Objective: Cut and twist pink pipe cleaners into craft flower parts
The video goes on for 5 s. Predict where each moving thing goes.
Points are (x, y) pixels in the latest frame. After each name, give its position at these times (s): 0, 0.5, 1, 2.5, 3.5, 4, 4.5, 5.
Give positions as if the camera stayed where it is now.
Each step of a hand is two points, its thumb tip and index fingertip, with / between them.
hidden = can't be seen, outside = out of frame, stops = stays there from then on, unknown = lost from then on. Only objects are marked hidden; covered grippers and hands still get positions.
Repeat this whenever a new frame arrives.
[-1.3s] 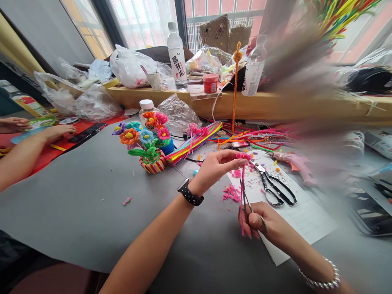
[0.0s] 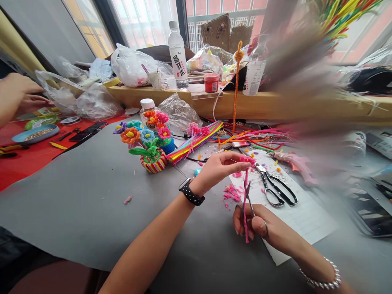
left hand: (251, 167)/(252, 164) (250, 166)/(251, 163) (249, 163)/(251, 162) (256, 167)/(258, 170) (250, 161)/(252, 163) (253, 164)/(255, 167) stops
right hand: (256, 217)/(242, 234) (250, 210)/(252, 235) (244, 209)/(257, 235) (251, 212)/(246, 233) (243, 209)/(260, 235) (254, 209)/(248, 233) (243, 207)/(250, 230) (241, 206)/(254, 231)

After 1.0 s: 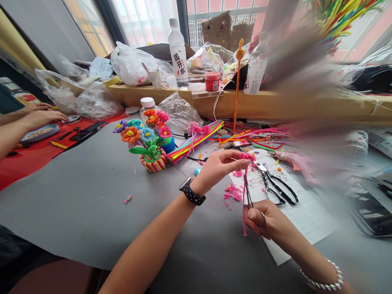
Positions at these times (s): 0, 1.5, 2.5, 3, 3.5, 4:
pink pipe cleaner flower with stem: (245, 184) (248, 192) (247, 186) (247, 192) stops
left hand: (251, 162)/(253, 161) (257, 167)/(259, 169) (251, 160)/(253, 163) (254, 164)/(256, 166) (256, 165)/(257, 169) (255, 161)/(256, 168)
right hand: (245, 209)/(258, 235) (252, 212)/(247, 232) (244, 209)/(261, 235) (256, 208)/(249, 233) (244, 206)/(251, 230) (242, 206)/(255, 231)

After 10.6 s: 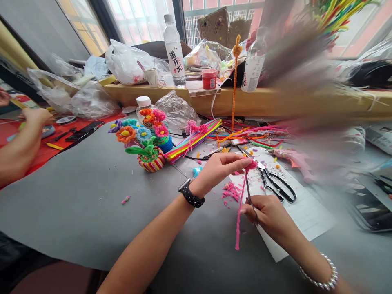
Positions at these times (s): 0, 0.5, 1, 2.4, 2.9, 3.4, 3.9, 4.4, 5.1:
pink pipe cleaner flower with stem: (243, 193) (243, 192) (242, 192) (252, 181) (252, 195) (249, 183) (252, 179) (256, 190) (294, 169)
small silver scissors: (249, 198) (249, 198) (250, 199) (274, 188) (288, 182) (286, 179) (277, 185) (292, 183) (321, 180)
left hand: (252, 162)/(256, 166) (252, 162)/(256, 166) (252, 161)/(255, 166) (258, 169)/(260, 173) (264, 181)/(263, 191) (261, 175)/(257, 181) (260, 170)/(260, 180) (268, 185)/(261, 198) (248, 201)/(242, 205)
right hand: (236, 202)/(255, 225) (236, 204)/(252, 228) (238, 204)/(253, 225) (247, 188)/(246, 201) (265, 178)/(260, 187) (264, 177)/(262, 190) (251, 185)/(259, 200) (264, 180)/(264, 188) (300, 162)/(297, 167)

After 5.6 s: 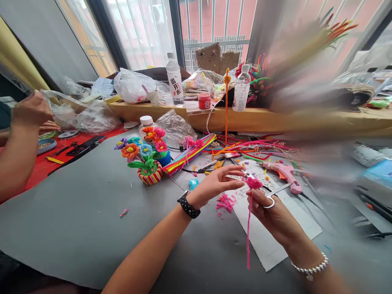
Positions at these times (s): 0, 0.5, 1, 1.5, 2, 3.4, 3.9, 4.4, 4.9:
pink pipe cleaner flower with stem: (251, 204) (245, 207) (240, 210) (243, 213) (239, 212) (236, 207) (238, 206) (239, 205) (237, 202)
small silver scissors: (274, 193) (266, 194) (250, 196) (250, 197) (250, 198) (249, 210) (247, 217) (247, 214) (246, 213)
left hand: (244, 184)/(246, 169) (245, 181)/(248, 181) (243, 179)/(246, 179) (244, 178)/(246, 180) (245, 180)/(247, 180) (242, 176)/(242, 177) (245, 182)/(245, 180) (243, 180)/(242, 178) (242, 178)/(242, 176)
right hand: (251, 191)/(250, 198) (252, 192)/(244, 211) (238, 206)/(250, 205) (241, 201)/(257, 208) (243, 200)/(259, 210) (233, 223)/(247, 226) (240, 229)/(258, 235) (234, 224)/(257, 232) (232, 220)/(256, 235)

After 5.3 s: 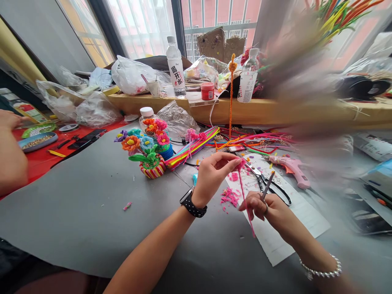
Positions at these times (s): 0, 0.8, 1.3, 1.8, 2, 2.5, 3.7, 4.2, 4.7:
pink pipe cleaner flower with stem: (243, 189) (244, 181) (245, 199) (254, 198) (266, 187) (284, 180) (240, 201) (225, 202) (222, 205)
small silver scissors: (265, 192) (268, 193) (282, 187) (282, 188) (293, 187) (308, 186) (268, 190) (251, 201) (253, 205)
left hand: (241, 162)/(240, 161) (249, 170)/(250, 173) (258, 185)/(254, 193) (265, 192)/(262, 201) (265, 198)/(261, 204) (247, 203)/(244, 206) (257, 181)/(255, 174) (264, 194)/(258, 197) (262, 198)/(252, 204)
right hand: (247, 198)/(244, 216) (244, 198)/(244, 211) (260, 186)/(260, 194) (265, 184)/(265, 196) (281, 175)/(276, 176) (300, 168)/(294, 172) (248, 188)/(245, 202) (231, 202)/(230, 221) (236, 217)/(226, 219)

